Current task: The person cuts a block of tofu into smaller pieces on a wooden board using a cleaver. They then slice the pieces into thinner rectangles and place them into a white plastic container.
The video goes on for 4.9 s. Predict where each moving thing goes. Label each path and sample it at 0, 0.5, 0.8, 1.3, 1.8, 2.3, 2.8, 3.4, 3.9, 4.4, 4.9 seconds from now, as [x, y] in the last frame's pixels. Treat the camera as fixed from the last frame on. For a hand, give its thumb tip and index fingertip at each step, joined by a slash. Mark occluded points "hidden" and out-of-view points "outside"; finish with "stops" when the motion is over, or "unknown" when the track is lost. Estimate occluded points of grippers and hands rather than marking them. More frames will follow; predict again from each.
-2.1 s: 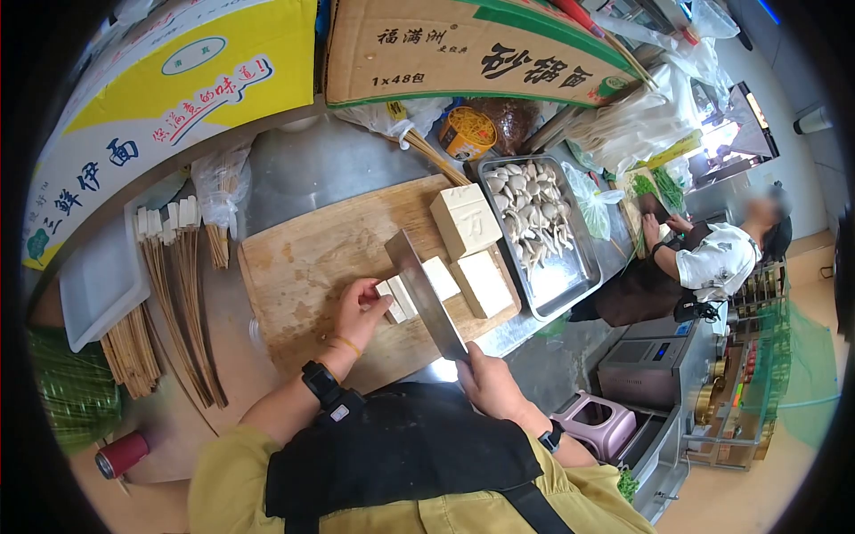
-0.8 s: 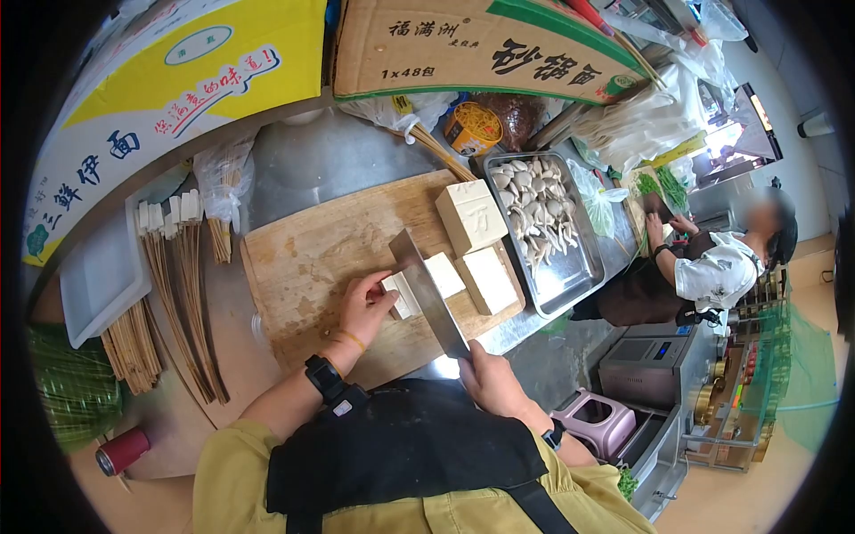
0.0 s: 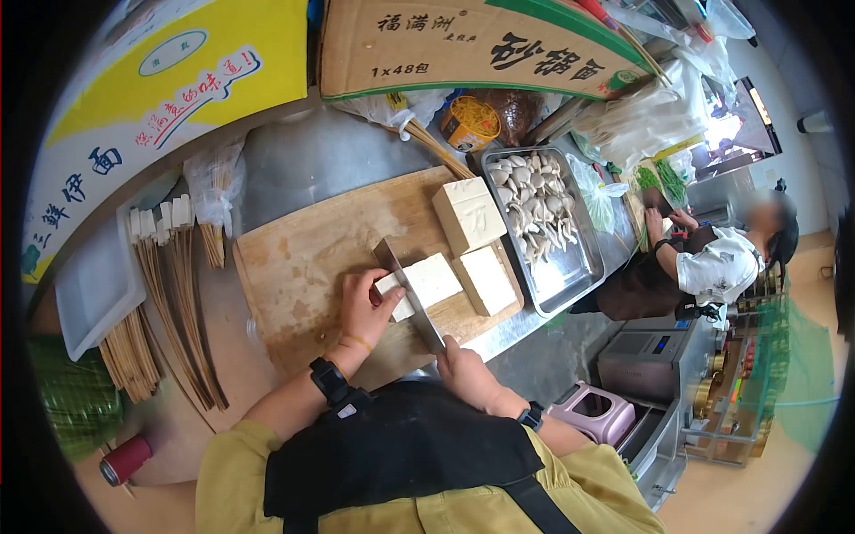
steel cleaver: [409, 294] [431, 277] [436, 284] [432, 285] [432, 284] [431, 285] [430, 284] [417, 285] [407, 323] [498, 272] [480, 275]
white tofu piece: [394, 295] [394, 295] [394, 295] [394, 295] [394, 295] [394, 295] [394, 295] [398, 295] [370, 299] [389, 308] [343, 269]
left hand: [399, 293]/[387, 277] [395, 292]/[386, 276] [399, 292]/[389, 273] [401, 289]/[394, 272] [402, 286]/[396, 272] [402, 287]/[398, 272] [402, 287]/[397, 273] [405, 287]/[396, 272] [382, 290]/[373, 273] [373, 301]/[404, 289] [343, 278]/[339, 257]
right hand: [439, 357]/[445, 352] [464, 354]/[471, 345] [468, 355]/[475, 349] [466, 355]/[471, 347] [463, 356]/[470, 348] [463, 356]/[470, 349] [462, 356]/[469, 348] [444, 353]/[450, 344] [425, 355]/[431, 348] [507, 359]/[510, 352] [495, 354]/[495, 350]

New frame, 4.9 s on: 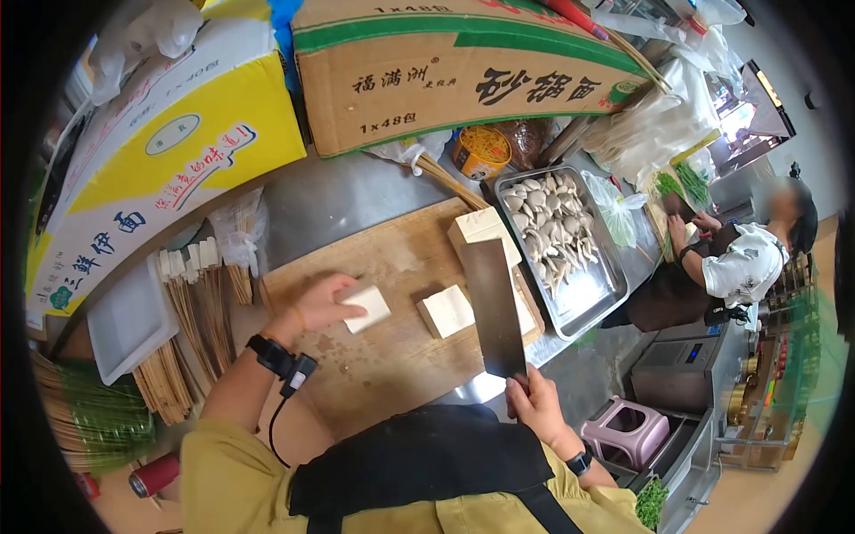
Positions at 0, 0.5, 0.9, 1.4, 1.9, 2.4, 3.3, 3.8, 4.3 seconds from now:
steel cleaver: [493, 307] [468, 314] [464, 314] [458, 315] [455, 316] [455, 317] [449, 321] [473, 318] [468, 314]
white tofu piece: [363, 306] [342, 294] stops
white tofu slice: hidden hidden hidden hidden hidden [434, 314] [383, 348] [334, 350] [334, 350]
left hand: [363, 315]/[360, 294] [426, 333]/[409, 303] [439, 318]/[425, 295] [438, 319]/[424, 295] [438, 320]/[426, 295] [438, 321]/[423, 294] [382, 348]/[372, 327] [422, 328]/[409, 305] [443, 309]/[436, 294]
right hand: [509, 383]/[510, 379] [496, 379]/[497, 371] [490, 384]/[496, 377] [485, 382]/[493, 380] [483, 384]/[491, 380] [482, 382]/[490, 378] [482, 385]/[486, 379] [502, 379]/[507, 376] [495, 379]/[502, 374]

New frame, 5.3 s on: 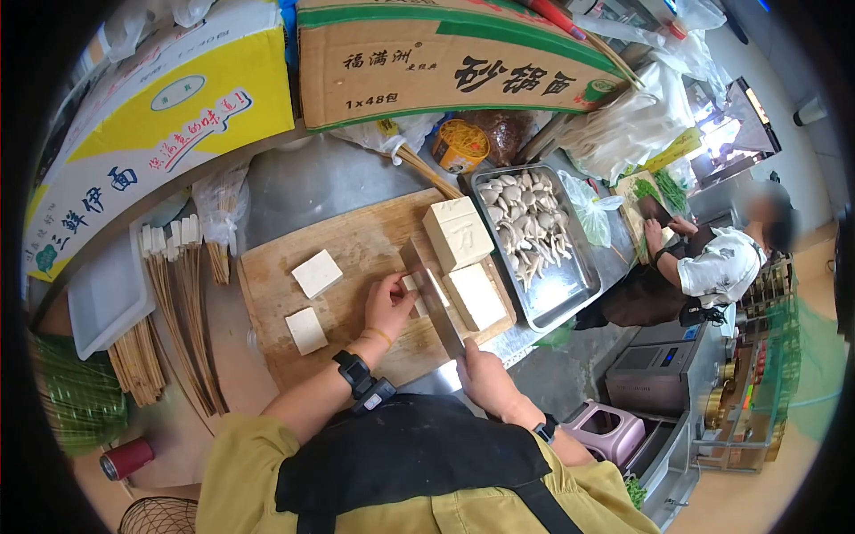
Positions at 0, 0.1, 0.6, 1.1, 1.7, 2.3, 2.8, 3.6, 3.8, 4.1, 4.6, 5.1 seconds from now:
steel cleaver: [432, 296] [424, 299] [399, 309] [437, 308] [453, 308] [463, 305] [526, 301] [526, 329] [540, 334] [525, 321] [529, 327] [528, 343]
white tofu slice: hidden [413, 295] [380, 320] [308, 328] stops
left hand: [415, 294]/[404, 278] [416, 293]/[403, 277] [381, 310]/[374, 296] [303, 321]/[297, 309] [320, 354]/[308, 306] [423, 299]/[409, 273] [457, 275]/[442, 257] [426, 290]/[414, 277] [414, 280]/[409, 270] [406, 313]/[411, 322] [416, 325]/[406, 312] [405, 344]/[402, 334]
right hand: [457, 358]/[465, 354] [450, 355]/[457, 351] [436, 372]/[442, 366] [462, 378]/[464, 374] [475, 376]/[478, 375] [483, 357]/[488, 350] [540, 356]/[537, 341] [547, 372]/[537, 371] [558, 368]/[557, 379] [554, 369]/[546, 368] [544, 382]/[535, 372] [542, 395]/[538, 396]

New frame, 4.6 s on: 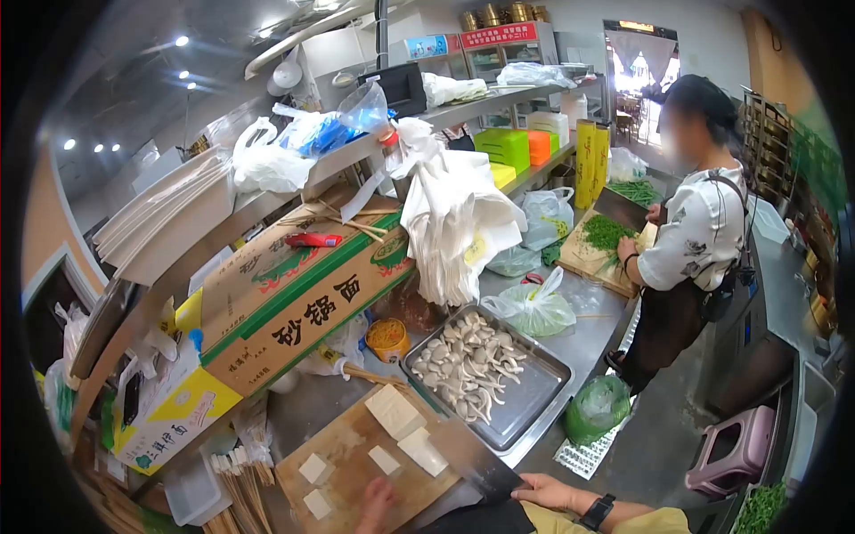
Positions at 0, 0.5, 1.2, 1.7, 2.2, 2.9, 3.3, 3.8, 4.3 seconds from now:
steel cleaver: [473, 458] [458, 475] [489, 462] [493, 452] [508, 430] [447, 442] [387, 449] [388, 463] [394, 469]
left hand: [388, 484]/[384, 477] [389, 499]/[389, 493] [392, 472]/[396, 467] [385, 464]/[388, 459] [386, 456]/[385, 448] [376, 467]/[368, 458] [363, 481]/[366, 475] [383, 463]/[377, 453] [382, 472]/[376, 463]
right hand: [511, 497]/[503, 491] [494, 511]/[494, 513] [526, 495]/[522, 500] [527, 488]/[528, 495] [534, 471]/[529, 471] [486, 476]/[486, 480] [420, 482]/[427, 484] [415, 495]/[415, 488] [421, 504]/[424, 498]

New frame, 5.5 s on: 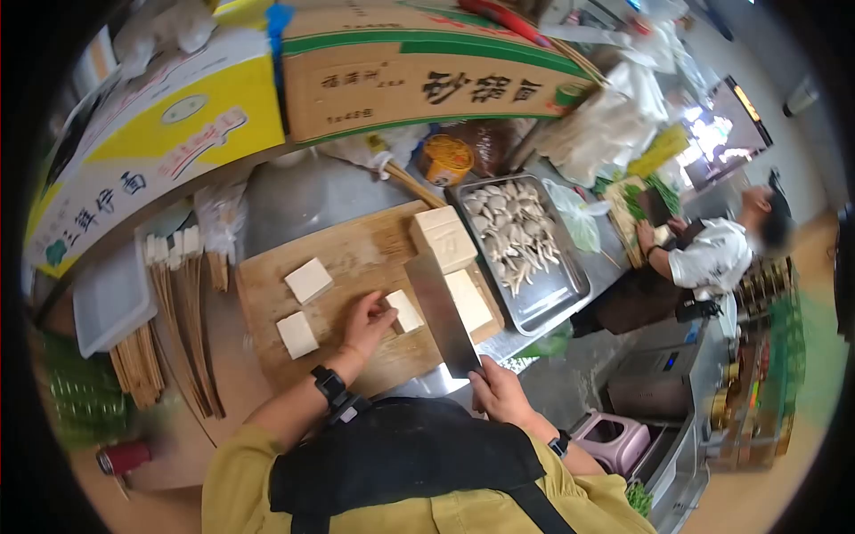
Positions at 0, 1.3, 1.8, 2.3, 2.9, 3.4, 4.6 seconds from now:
steel cleaver: [442, 315] [418, 310] [413, 312] [411, 313] [426, 307] [438, 318] [438, 317]
white tofu slice: hidden hidden [399, 313] [395, 315] [303, 328] stops
left hand: [392, 312]/[381, 296] [401, 316]/[388, 293] [400, 317]/[387, 298] [400, 312]/[386, 297] [296, 328]/[295, 311] [299, 345]/[279, 306] [306, 354]/[295, 304]
right hand: [471, 375]/[469, 370] [451, 371]/[449, 356] [444, 370]/[443, 348] [436, 366]/[439, 359] [456, 368]/[458, 361] [466, 377]/[466, 366] [466, 375]/[466, 370]

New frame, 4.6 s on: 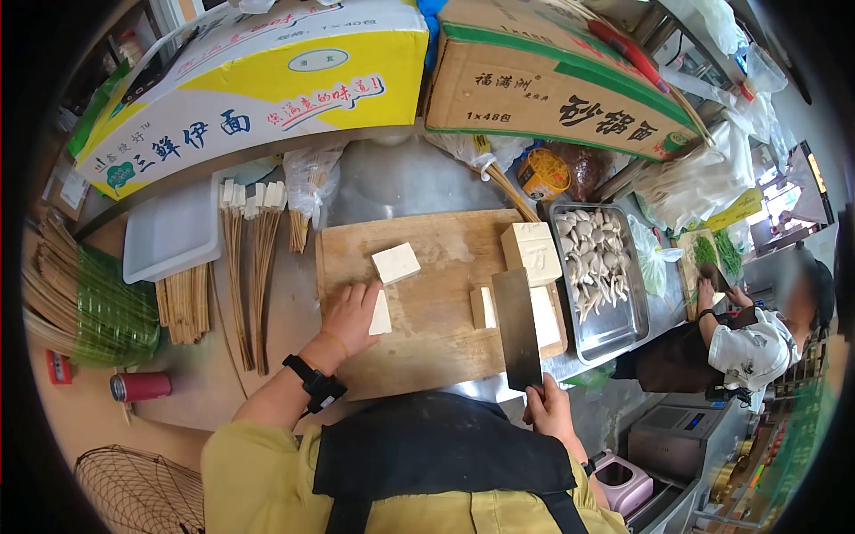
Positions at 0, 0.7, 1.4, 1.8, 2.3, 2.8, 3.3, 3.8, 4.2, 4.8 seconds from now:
steel cleaver: [517, 328] [525, 319] [515, 313] [512, 329] [513, 332] [516, 330] [509, 329] [479, 314] [477, 316] [499, 314]
white tofu slice: [375, 312] [367, 305] [349, 277] [348, 277] stops
small white tofu slab: [482, 307] [482, 307] [482, 307] [482, 307] [482, 307] [479, 317] [473, 311] [460, 313] stops
left hand: [376, 335]/[377, 284] [369, 325]/[368, 276] [352, 296]/[346, 246] [362, 302]/[342, 246] [424, 306]/[445, 283] [476, 323]/[474, 302] [451, 322]/[450, 298] [455, 320]/[451, 301] [451, 318]/[450, 300] [163, 257]/[161, 263]
right hand: [528, 391]/[530, 385] [531, 379]/[531, 375] [526, 375]/[527, 365] [525, 386]/[528, 380] [526, 388]/[530, 380] [528, 383]/[532, 379] [523, 385]/[527, 376] [496, 374]/[501, 370] [494, 375]/[499, 368] [512, 373]/[512, 371]

